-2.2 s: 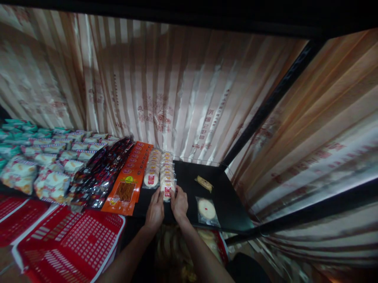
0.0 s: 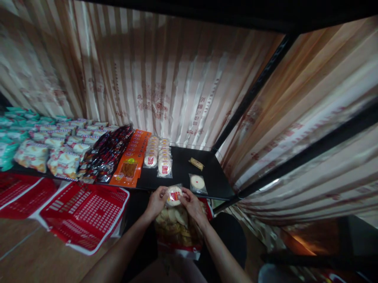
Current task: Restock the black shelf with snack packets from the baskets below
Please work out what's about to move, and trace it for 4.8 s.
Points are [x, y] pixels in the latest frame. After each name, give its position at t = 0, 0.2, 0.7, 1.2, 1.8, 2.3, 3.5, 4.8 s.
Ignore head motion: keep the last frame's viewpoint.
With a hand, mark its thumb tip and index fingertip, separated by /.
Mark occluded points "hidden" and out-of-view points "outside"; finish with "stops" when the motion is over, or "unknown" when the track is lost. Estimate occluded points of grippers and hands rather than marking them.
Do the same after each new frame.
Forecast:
round white rice cracker packet with red label: [174, 196] [172, 198] [167, 182] [166, 174] [166, 174] [165, 170] stops
round white rice cracker packet with red label: hidden hidden hidden hidden hidden hidden [182, 213] [164, 193]
left hand: [167, 195]/[169, 192] [168, 194]/[172, 192] [161, 180]/[160, 171] [160, 176]/[162, 168] [161, 177]/[163, 170] [174, 203]/[178, 201] [178, 213]/[181, 203] [160, 191]/[160, 188]
right hand: [179, 196]/[179, 188] [177, 194]/[176, 183] [172, 181]/[171, 181] [171, 174]/[171, 174] [171, 175]/[172, 172] [184, 197]/[180, 195] [186, 207]/[183, 208] [169, 193]/[170, 192]

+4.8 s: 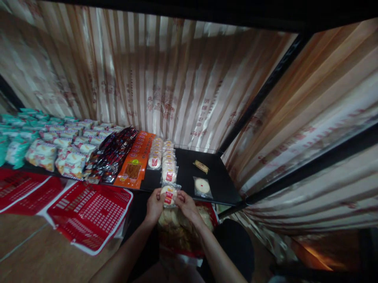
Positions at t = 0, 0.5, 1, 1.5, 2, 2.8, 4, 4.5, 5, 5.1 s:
round white rice cracker packet with red label: [168, 197] [156, 180] [153, 171] [153, 166] stops
left hand: [164, 194]/[164, 191] [156, 183]/[149, 174] [153, 178]/[149, 167] [152, 173]/[150, 163] [152, 172]/[152, 164] [155, 172]/[156, 165] [173, 224]/[177, 221] [177, 223]/[181, 217] [173, 208]/[176, 211] [171, 205]/[173, 207]
right hand: [173, 197]/[174, 196] [162, 181]/[162, 177] [159, 170]/[159, 169] [160, 166]/[160, 158] [164, 169]/[164, 161] [166, 176]/[169, 167] [187, 226]/[181, 217] [188, 222]/[183, 220] [183, 211]/[180, 211] [182, 208]/[179, 207]

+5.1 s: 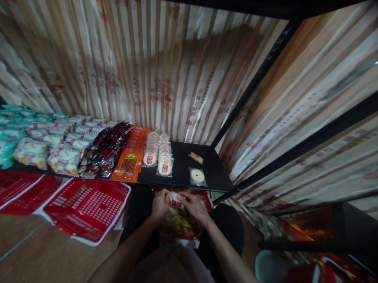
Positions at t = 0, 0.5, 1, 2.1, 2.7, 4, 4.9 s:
round white rice cracker packet with red label: [176, 200] [162, 192] [151, 178] [151, 163] [151, 163] [151, 160] [151, 160]
left hand: [168, 194]/[170, 196] [157, 183]/[156, 184] [146, 178]/[144, 173] [145, 164]/[144, 157] [150, 167]/[147, 160] [168, 201]/[172, 199] [176, 208]/[177, 203]
right hand: [178, 197]/[176, 196] [168, 190]/[168, 190] [157, 178]/[155, 179] [157, 173]/[156, 164] [162, 171]/[163, 161] [173, 193]/[170, 187] [183, 206]/[182, 200]

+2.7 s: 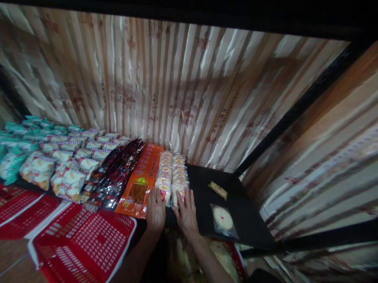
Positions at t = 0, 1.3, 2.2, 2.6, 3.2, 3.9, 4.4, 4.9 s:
round white rice cracker packet with red label: hidden hidden [200, 266] [199, 266] [170, 219] [163, 197] [163, 195] [162, 193]
left hand: [162, 199]/[159, 188] [184, 256]/[188, 252] [194, 269]/[195, 258] [187, 260]/[185, 246] [162, 218]/[160, 208] [156, 198]/[155, 191] [159, 201]/[157, 189] [159, 200]/[156, 187]
right hand: [176, 205]/[177, 192] [191, 244]/[186, 233] [204, 264]/[200, 252] [205, 266]/[197, 258] [178, 221]/[177, 214] [169, 213]/[166, 204] [168, 213]/[164, 204] [167, 212]/[163, 201]

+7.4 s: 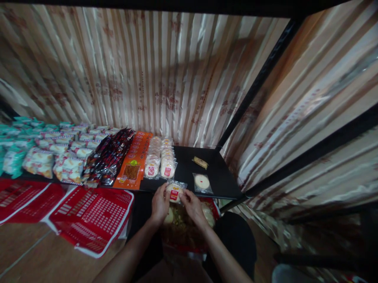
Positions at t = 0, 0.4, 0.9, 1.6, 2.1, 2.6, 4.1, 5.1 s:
round white rice cracker packet with red label: [174, 193] [170, 178] [169, 175] [168, 173] stops
round white rice cracker packet with red label: hidden hidden hidden hidden hidden hidden [175, 217] [167, 196]
left hand: [167, 191]/[168, 184] [165, 180]/[163, 172] [165, 184]/[166, 174] [159, 180]/[159, 171] [154, 176]/[153, 168] [154, 177]/[153, 168] [172, 219]/[176, 209] [160, 199]/[158, 191]
right hand: [180, 193]/[179, 192] [176, 179]/[175, 180] [174, 175]/[173, 176] [172, 175]/[177, 165] [169, 175]/[171, 165] [169, 175]/[172, 164] [179, 216]/[176, 216] [169, 196]/[169, 193]

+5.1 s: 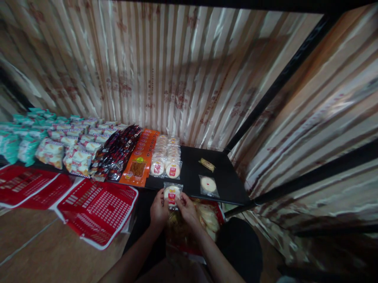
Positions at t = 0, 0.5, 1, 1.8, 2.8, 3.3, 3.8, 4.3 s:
round white rice cracker packet with red label: [172, 196] [159, 176] [158, 173] [158, 170] stops
round white rice cracker packet with red label: hidden hidden hidden hidden hidden [170, 207] [179, 210] [179, 211]
left hand: [166, 198]/[164, 190] [156, 178]/[151, 171] [157, 177]/[152, 168] [157, 175]/[154, 165] [170, 213]/[172, 205] [170, 216]/[171, 209] [174, 216]/[176, 209] [175, 205]/[177, 206]
right hand: [175, 197]/[175, 194] [166, 178]/[166, 179] [164, 175]/[163, 174] [173, 175]/[174, 167] [176, 206]/[172, 204] unknown

